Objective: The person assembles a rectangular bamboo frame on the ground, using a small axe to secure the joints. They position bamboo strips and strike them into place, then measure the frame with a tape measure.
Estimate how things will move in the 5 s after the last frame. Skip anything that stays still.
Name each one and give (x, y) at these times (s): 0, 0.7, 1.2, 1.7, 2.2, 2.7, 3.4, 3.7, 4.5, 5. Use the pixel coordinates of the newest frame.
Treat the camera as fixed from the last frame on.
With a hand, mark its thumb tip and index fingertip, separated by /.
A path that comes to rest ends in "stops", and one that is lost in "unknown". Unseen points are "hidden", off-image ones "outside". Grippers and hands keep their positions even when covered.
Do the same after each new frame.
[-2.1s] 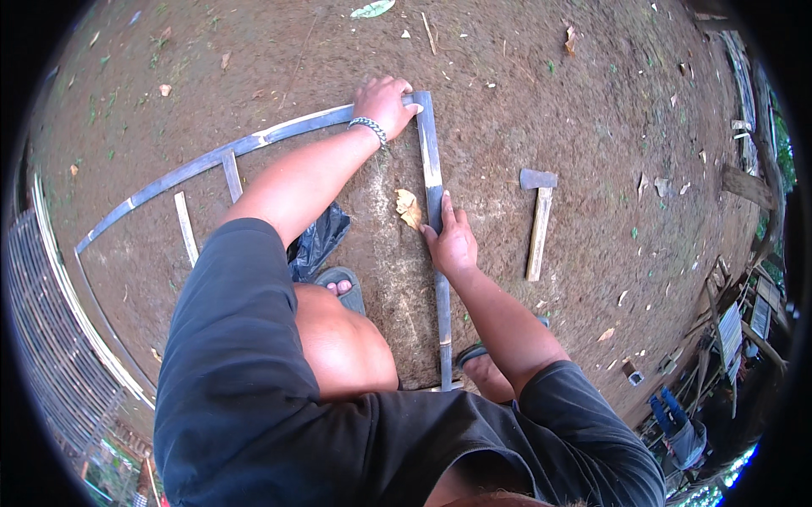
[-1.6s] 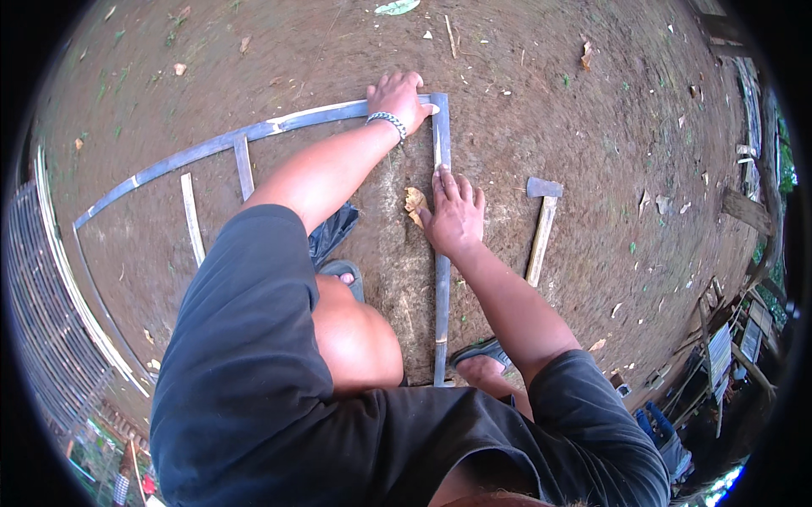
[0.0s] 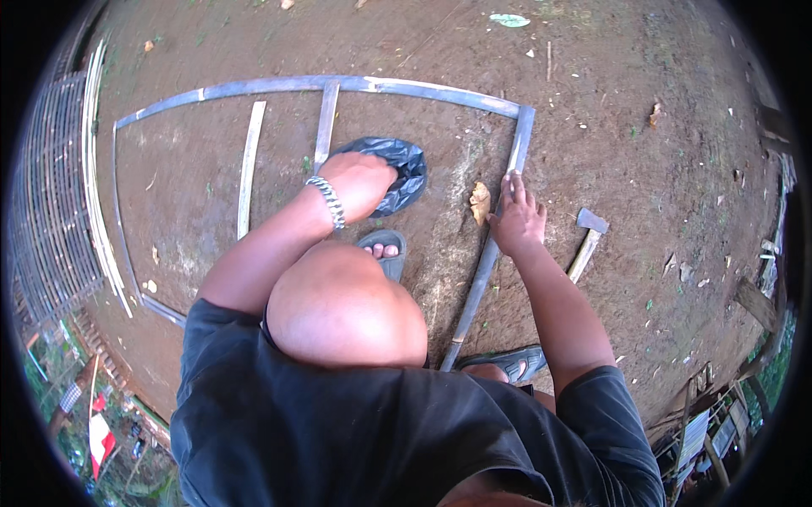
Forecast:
black plastic bag: (391, 175) (388, 171) (390, 172) (388, 171) (404, 185) stops
left hand: (375, 182)/(378, 183) (381, 174)/(381, 170) (385, 169)/(385, 165) (386, 172)/(387, 167) (434, 115)/(433, 112) (520, 116)/(520, 112) stops

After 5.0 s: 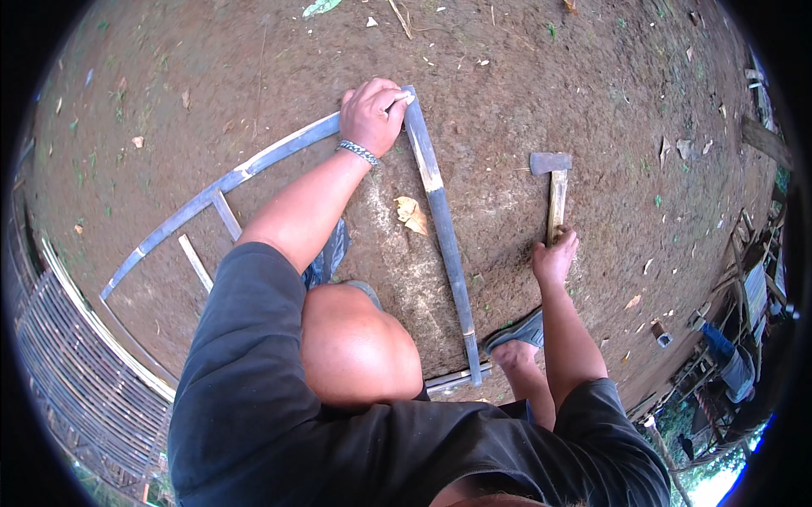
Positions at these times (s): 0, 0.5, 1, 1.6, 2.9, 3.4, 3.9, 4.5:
small axe with wooden handle: (557, 196) (560, 194) (459, 137) (454, 129) (454, 135) (477, 151) (437, 132) (477, 129)
left hand: (403, 101)/(402, 99) (408, 102)/(405, 98) (409, 100)/(406, 96) (409, 98)/(404, 97) (412, 99)/(403, 95) (446, 200)/(454, 150) stops
right hand: (543, 245)/(562, 228) (549, 245)/(565, 238) (474, 203)/(482, 177) (468, 188)/(474, 160) (472, 197)/(481, 169) (484, 213)/(494, 187) (459, 184)/(465, 156) (465, 184)/(475, 156)

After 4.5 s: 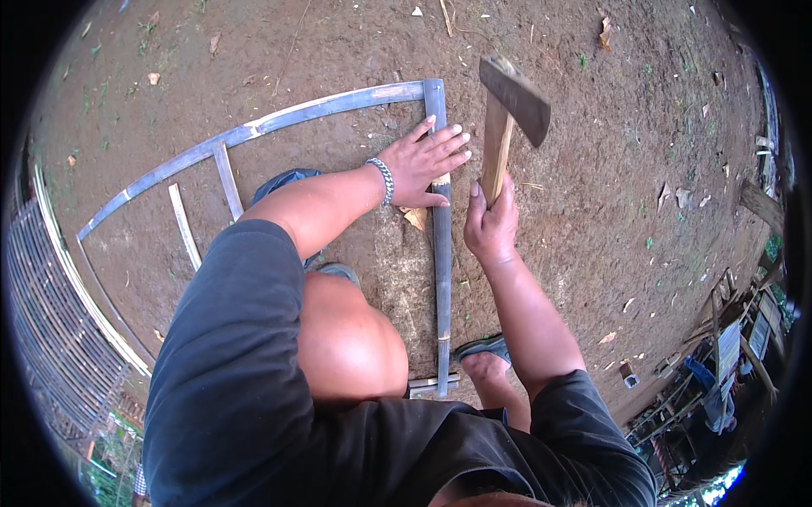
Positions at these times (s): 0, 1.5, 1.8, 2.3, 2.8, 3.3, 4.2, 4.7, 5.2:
small axe with wooden handle: (500, 133) (459, 127) (467, 124) (548, 200) (545, 214) stops
black plastic bag: (287, 188) (287, 188) (287, 188) (287, 188) (287, 188) (287, 188) (287, 188) (306, 204) (366, 168)
narrow gray bamboo strip: (441, 228) (441, 228) (441, 228) (441, 228) (441, 228) (437, 224) (435, 223) (413, 215) (413, 215)
left hand: (446, 202)/(464, 153) (447, 204)/(463, 154) (446, 202)/(463, 152) (443, 193)/(467, 147) (410, 101)/(427, 73) (413, 97)/(428, 77) (409, 99)/(424, 74) (297, 251)/(276, 209) (353, 171)/(362, 164)
right hand: (475, 186)/(490, 161) (467, 185)/(479, 173) (472, 184)/(485, 169) (527, 248)/(549, 237) (454, 245)/(478, 216) (435, 246)/(455, 213) (433, 251)/(456, 215) (504, 288)/(537, 262) (531, 430)/(547, 428)

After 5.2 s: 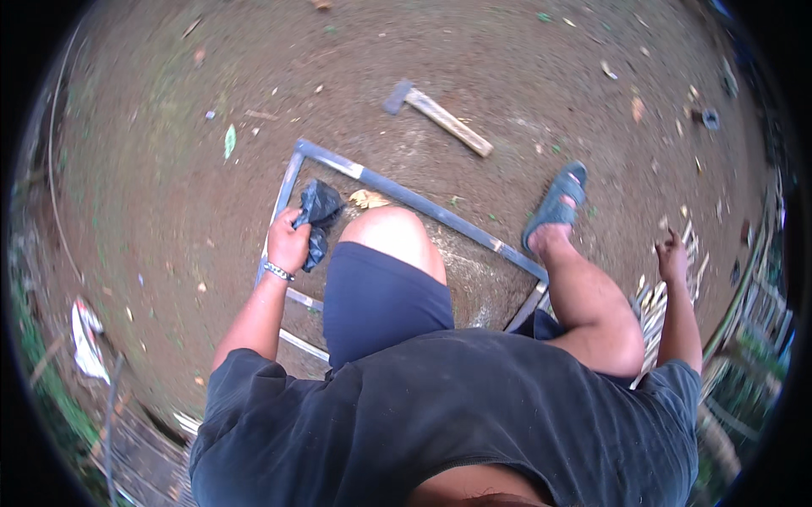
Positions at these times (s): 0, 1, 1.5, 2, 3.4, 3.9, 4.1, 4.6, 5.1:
black plastic bag: (318, 215) (520, 163) (525, 180) stops
narrow gray bamboo strip: (412, 199) (412, 199) (408, 188) (407, 184) (415, 184) stops
left hand: (304, 225)/(306, 217) (524, 158)/(519, 146) (547, 264)/(548, 242) (526, 320)/(527, 296) (528, 324)/(528, 299) (532, 317)/(534, 295) (531, 318)/(533, 295) (530, 318)/(534, 295) (542, 297)/(549, 277)
right hand: (658, 244)/(670, 228) (561, 295)/(564, 272) (551, 287)/(554, 257) (548, 281)/(554, 257) (553, 277)/(558, 260) stops

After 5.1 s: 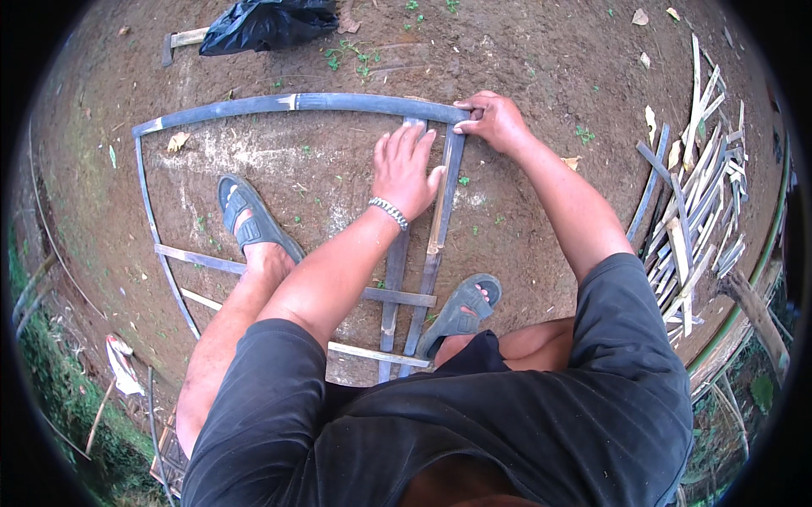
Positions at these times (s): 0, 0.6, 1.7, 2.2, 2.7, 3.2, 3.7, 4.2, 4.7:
narrow gray bamboo strip: (291, 103) (289, 104) (287, 105) (396, 107) (398, 107) (386, 104) (215, 112) (217, 124) (237, 106)
short wide bamboo piece: hidden hidden (591, 345) (591, 345) (591, 345) (591, 345) (591, 314) (587, 329) (569, 238)
right hand: (457, 132)/(456, 106) (457, 129)/(456, 107) (423, 114)/(438, 95) (452, 90)/(449, 88) (589, 217)/(598, 207) (585, 315)/(594, 317) (585, 322)/(593, 322) (576, 336)/(585, 337) (554, 251)/(571, 233)

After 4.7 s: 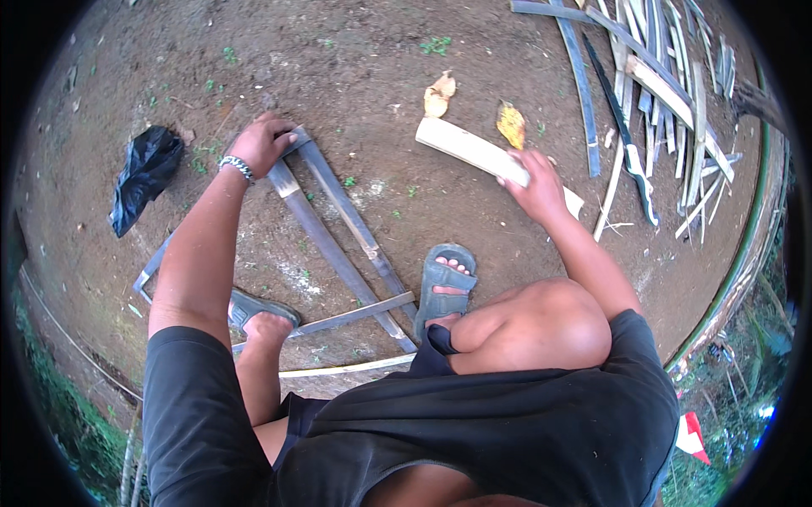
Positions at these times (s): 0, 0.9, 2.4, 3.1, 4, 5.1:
narrow gray bamboo strip: (156, 259) (200, 212) (196, 220) (200, 217) (210, 213) (209, 210)
short wide bamboo piece: (500, 161) (378, 133) (354, 143) (341, 142) (365, 146) (365, 146)
left hand: (290, 137)/(291, 129) (298, 136)/(298, 129) (297, 139)/(297, 131) (301, 140)/(290, 114) (306, 143)/(264, 126) unknown
right hand: (505, 179)/(512, 149) (399, 157)/(385, 110) (377, 160)/(355, 123) (345, 159)/(333, 126) (324, 131)/(323, 122) (167, 160)/(171, 159)

